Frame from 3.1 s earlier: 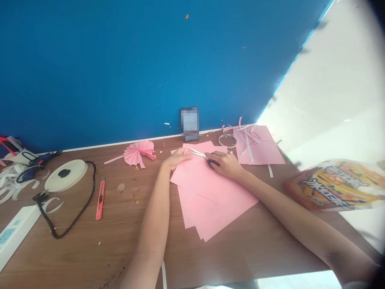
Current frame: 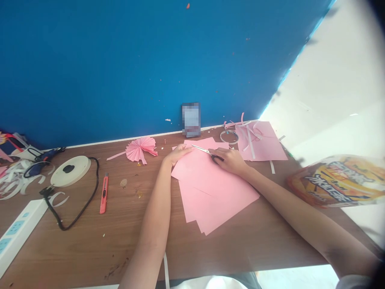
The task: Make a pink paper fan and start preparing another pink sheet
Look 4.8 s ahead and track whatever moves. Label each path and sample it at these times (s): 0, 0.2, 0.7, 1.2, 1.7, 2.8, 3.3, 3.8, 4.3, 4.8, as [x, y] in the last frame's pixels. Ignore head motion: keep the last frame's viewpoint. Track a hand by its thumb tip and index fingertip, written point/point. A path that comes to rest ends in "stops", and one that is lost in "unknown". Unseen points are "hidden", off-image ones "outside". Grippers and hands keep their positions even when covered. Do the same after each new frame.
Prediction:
black-handled scissors: [209, 153] [211, 151] [217, 148] [217, 149] [225, 136] [226, 143] [221, 143] [222, 146] stops
trimmed pink paper sheet: [203, 170] [203, 169] [204, 167] [203, 169] [205, 157] [207, 163] [204, 165] [203, 166] [200, 161] [198, 175]
left hand: [195, 149]/[194, 151] [194, 149]/[194, 151] [193, 147]/[197, 145] [195, 151]/[197, 148] [192, 145]/[195, 146] [196, 150]/[197, 149] [194, 147]/[197, 142] [195, 147]/[196, 146] [182, 147]/[182, 147] [183, 163]/[177, 159]
right hand: [217, 156]/[209, 151] [218, 155]/[211, 149] [216, 155]/[213, 149] [215, 157]/[212, 150] [221, 146]/[222, 140] [229, 146]/[226, 144] [224, 147]/[223, 144] [232, 143]/[227, 141] [234, 142]/[228, 144] [234, 140]/[229, 141]

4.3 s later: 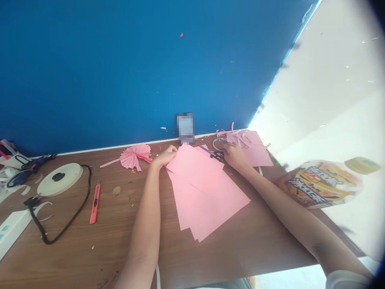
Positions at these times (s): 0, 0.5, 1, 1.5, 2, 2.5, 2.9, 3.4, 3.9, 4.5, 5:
white tape roll: [220, 144] [220, 144] [216, 141] [209, 146] [207, 148] [208, 148] [206, 146] [205, 150] [208, 153] [203, 153] [203, 152]
trimmed pink paper sheet: [194, 168] [192, 181] [203, 186] [207, 188] stops
left hand: [177, 154]/[177, 154] [178, 170]/[172, 166] [202, 169]/[201, 161] [203, 166]/[198, 164] [195, 146]/[194, 153] [162, 143]/[161, 143] [193, 142]/[196, 144] [199, 146]/[202, 148] [203, 150]/[202, 146] [200, 151]/[201, 146] [199, 148]/[202, 151]
right hand: [226, 149]/[221, 151] [225, 147]/[222, 148] [219, 147]/[217, 147] [214, 152]/[212, 152] [209, 157]/[207, 155] [211, 155]/[208, 155] [210, 158]/[206, 158] [212, 157]/[213, 150] [216, 150]/[214, 147] [211, 160]/[206, 152] [211, 160]/[207, 151]

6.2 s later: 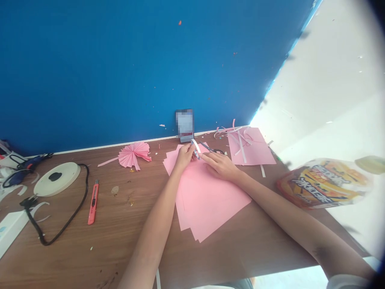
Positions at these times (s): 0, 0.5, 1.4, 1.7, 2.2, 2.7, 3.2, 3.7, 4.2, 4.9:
white tape roll: [196, 149] [202, 147] [202, 150] [203, 151] [200, 150] [208, 151] [210, 154] [201, 150] stops
left hand: [196, 144]/[197, 151] [198, 146]/[197, 156] [204, 152]/[201, 151] [204, 153]/[202, 152] [203, 153]/[200, 152] [207, 163]/[209, 148] [214, 167]/[211, 144] [208, 157]/[197, 141] stops
right hand: [208, 164]/[199, 155] [208, 163]/[200, 156] [212, 158]/[206, 152] [212, 157]/[207, 151] [208, 159]/[207, 157] [218, 147]/[211, 144] [217, 149]/[209, 144] [212, 154]/[209, 144] [212, 152]/[210, 146] [214, 150]/[213, 152]

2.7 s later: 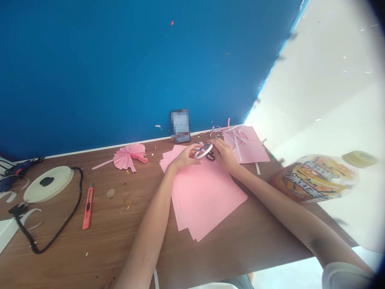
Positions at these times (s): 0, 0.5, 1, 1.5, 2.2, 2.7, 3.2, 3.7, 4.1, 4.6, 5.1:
white tape roll: [204, 151] [206, 154] [198, 149] [197, 149] [199, 149] [198, 148] [199, 146] [197, 147] stops
left hand: [203, 163]/[205, 147] [211, 166]/[207, 143] [204, 157]/[193, 141] stops
right hand: [214, 146]/[207, 143] [213, 148]/[205, 144] [208, 153]/[205, 144] [208, 151]/[206, 146] [210, 149]/[209, 151] [220, 143]/[219, 142] [208, 152]/[209, 139] [207, 151]/[206, 144] [210, 148]/[208, 146] stops

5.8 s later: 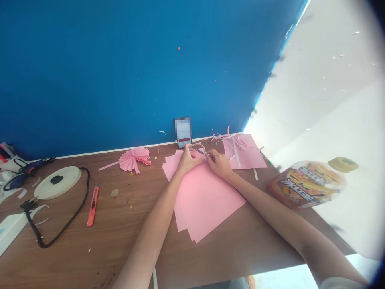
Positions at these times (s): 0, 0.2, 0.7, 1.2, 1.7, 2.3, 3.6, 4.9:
black-handled scissors: [205, 154] [206, 155] [217, 151] stops
white tape roll: [197, 153] [196, 152] [195, 148] [192, 146] [196, 148] [199, 151] [206, 156] [210, 165]
left hand: [205, 159]/[194, 146] [204, 157]/[192, 146] [201, 153]/[192, 141] [192, 146]/[195, 145] [194, 147]/[199, 146] [206, 160]/[196, 145] [202, 153]/[198, 157] [174, 172]/[172, 173]
right hand: [208, 157]/[208, 154] [210, 159]/[207, 152] [221, 153]/[218, 150] [207, 158]/[203, 156] [206, 159]/[202, 161] [204, 155]/[202, 152] [205, 157]/[202, 155] [209, 161]/[203, 164]

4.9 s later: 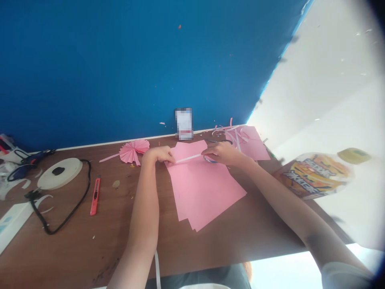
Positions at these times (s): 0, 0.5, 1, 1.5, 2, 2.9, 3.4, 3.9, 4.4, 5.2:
white tape roll: [211, 157] [210, 157] [210, 157] [211, 157] [210, 157] [228, 157] [234, 157] stops
right hand: [210, 153]/[203, 156] [210, 153]/[203, 156] [210, 154]/[204, 157] [210, 154]/[205, 157] [211, 153]/[205, 156] [224, 151]/[219, 157] [228, 153]/[223, 156] [227, 152]/[225, 156] [226, 148]/[225, 151] [230, 146]/[225, 150]

